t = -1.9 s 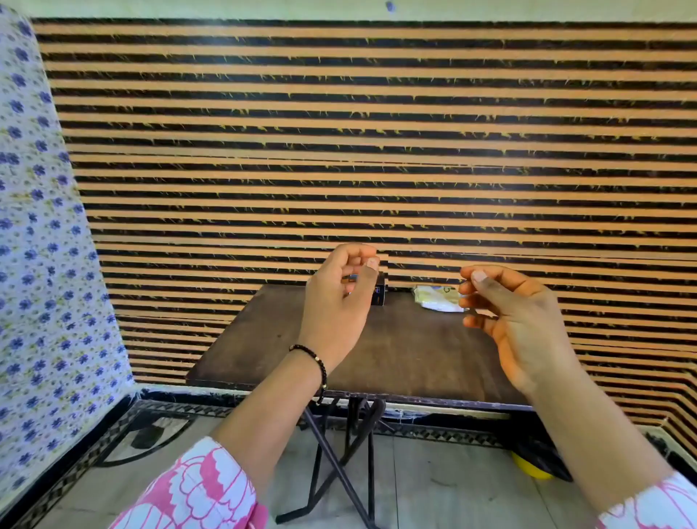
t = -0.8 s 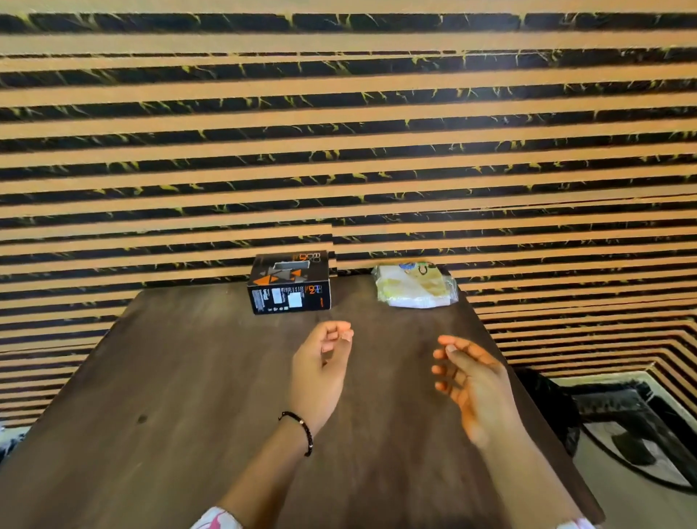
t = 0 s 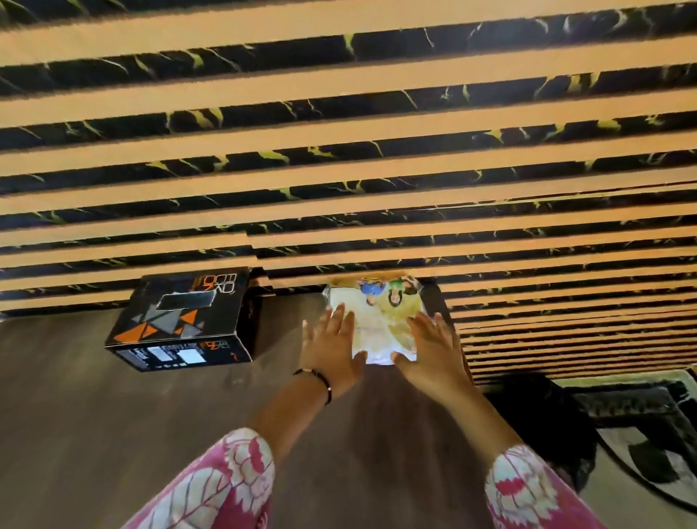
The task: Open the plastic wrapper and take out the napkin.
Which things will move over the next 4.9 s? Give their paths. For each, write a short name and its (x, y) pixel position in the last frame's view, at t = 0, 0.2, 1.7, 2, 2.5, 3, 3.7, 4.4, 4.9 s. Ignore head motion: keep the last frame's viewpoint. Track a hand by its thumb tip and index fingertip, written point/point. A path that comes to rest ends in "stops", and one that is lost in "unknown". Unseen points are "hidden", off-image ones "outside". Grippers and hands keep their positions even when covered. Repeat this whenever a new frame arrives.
clear plastic wrapper with yellow print: (377, 316) (377, 320) outside (290, 524) outside outside outside outside outside
stack of white napkins with orange border: (376, 325) (376, 330) outside outside outside outside outside outside outside
left hand: (363, 346)/(350, 304) (364, 348)/(356, 308) outside outside/(249, 497) outside/(248, 496) outside outside outside outside
right hand: (392, 346)/(407, 312) (399, 350)/(407, 314) outside outside/(301, 525) outside outside outside outside unknown

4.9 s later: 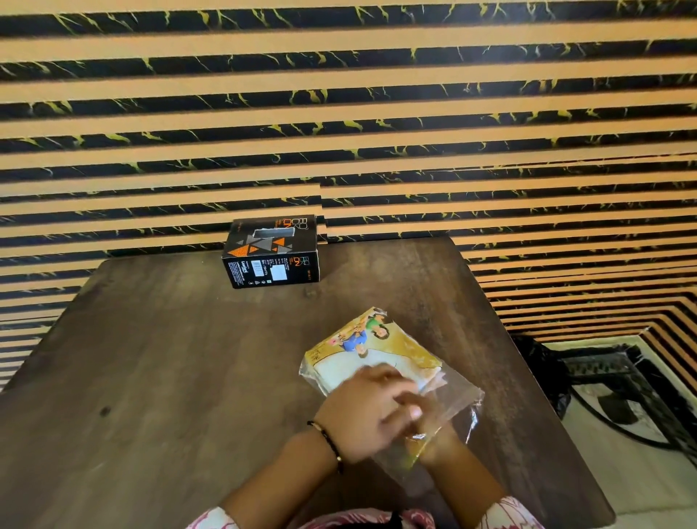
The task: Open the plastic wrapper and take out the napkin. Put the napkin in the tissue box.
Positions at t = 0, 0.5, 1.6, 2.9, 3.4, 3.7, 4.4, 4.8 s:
clear plastic wrapper with yellow print: (381, 365) (392, 395) (331, 406) (237, 399) (169, 407) (151, 402) (105, 404) (105, 404)
stack of white napkins with orange border: (368, 363) (380, 403) (447, 375) stops
left hand: (417, 408)/(419, 384) (325, 338)/(328, 361) (353, 421)/(324, 357) (232, 391)/(197, 364) (148, 398)/(133, 377) (146, 433)/(145, 392) (259, 279)/(255, 246) (261, 281)/(263, 243)

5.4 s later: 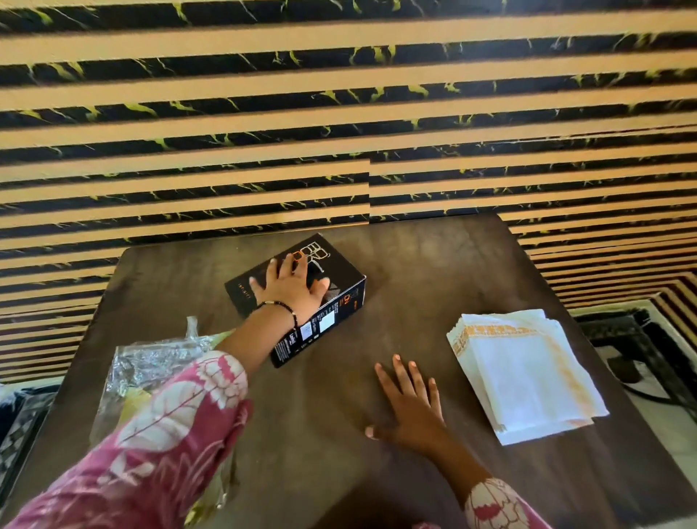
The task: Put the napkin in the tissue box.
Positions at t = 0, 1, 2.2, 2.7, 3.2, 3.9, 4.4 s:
black and orange tissue box: (300, 297) (320, 395) (328, 411) (348, 415) (348, 413) (341, 407) (342, 406)
left hand: (324, 278)/(303, 256) (371, 386)/(346, 333) (379, 389)/(347, 337) (431, 403)/(361, 343) (444, 413)/(375, 347) (434, 432)/(379, 349) (425, 432)/(390, 355)
right hand: (365, 426)/(377, 360) (383, 356)/(376, 323) (434, 404)/(421, 411) (441, 434)/(429, 456) (430, 405)/(411, 395) (389, 358)/(377, 326) (384, 338)/(373, 338)

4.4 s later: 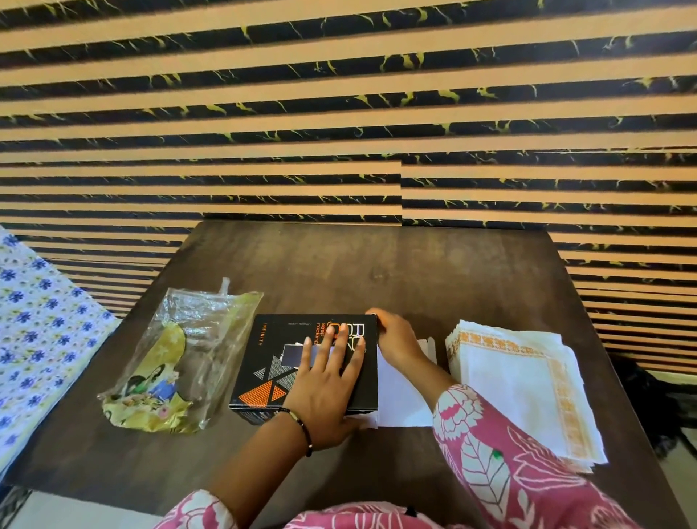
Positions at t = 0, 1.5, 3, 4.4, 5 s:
stack of white napkins with orange border: (527, 389) (516, 377) (434, 374) (467, 398) (443, 379)
left hand: (379, 416)/(363, 335) (385, 393)/(378, 340) (372, 306)/(415, 323) (389, 373)/(385, 328) (399, 394)/(385, 328)
right hand: (371, 325)/(362, 323) (491, 453)/(500, 395) (495, 369)/(454, 362) (491, 414)/(479, 389) (456, 393)/(456, 361)

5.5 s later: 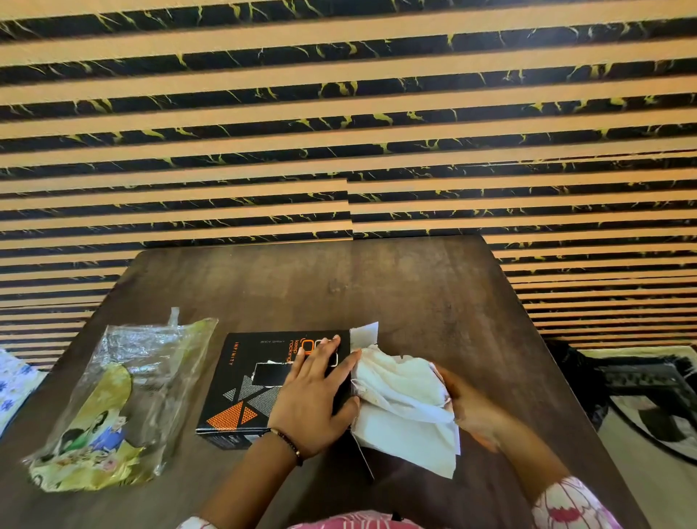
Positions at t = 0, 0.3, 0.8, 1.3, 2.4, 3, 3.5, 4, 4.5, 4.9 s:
stack of white napkins with orange border: (405, 408) (403, 411) (403, 388) (392, 388) (385, 391) (377, 389) stops
right hand: (414, 395)/(409, 375) (420, 413)/(412, 370) (419, 370)/(417, 354) (414, 373)/(417, 356) (412, 345)/(390, 359) (402, 340)/(366, 363) (394, 376)/(390, 379) (377, 375)/(378, 372) (389, 367)/(384, 380) (384, 358)/(385, 369)

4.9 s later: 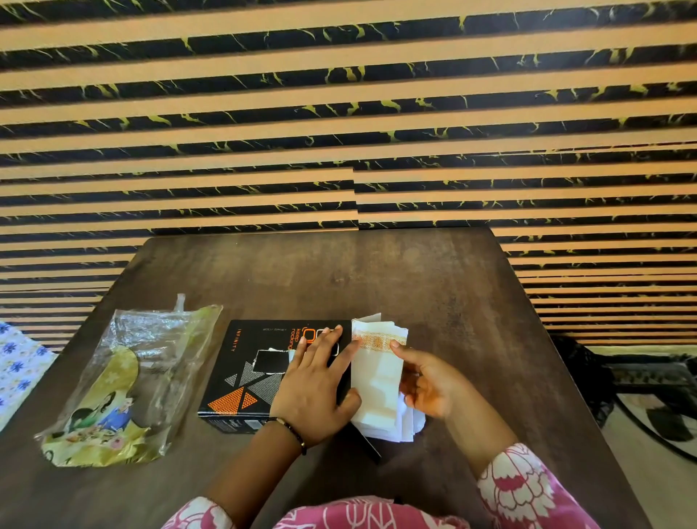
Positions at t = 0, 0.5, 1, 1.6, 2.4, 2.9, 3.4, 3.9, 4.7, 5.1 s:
stack of white napkins with orange border: (378, 380) (376, 379) (385, 381) (381, 381) (365, 367) (277, 363) (282, 372) (303, 373) (380, 388) hidden
black and orange tissue box: (277, 374) (276, 374) (277, 372) (277, 372) (277, 373) (276, 373) (280, 381) (298, 382) stops
left hand: (356, 386)/(358, 332) (357, 385)/(358, 333) (357, 384)/(358, 332) (357, 385)/(357, 332) (359, 383)/(351, 328) (359, 391)/(350, 332) (363, 403)/(355, 345) (269, 352)/(247, 329) stops
right hand: (385, 348)/(386, 359) (368, 360)/(373, 351) (395, 372)/(395, 362) (396, 375)/(398, 372) (357, 383)/(353, 357) (346, 383)/(328, 372) (366, 375)/(351, 357) (370, 446)/(340, 404) (386, 425)/(358, 410) unknown

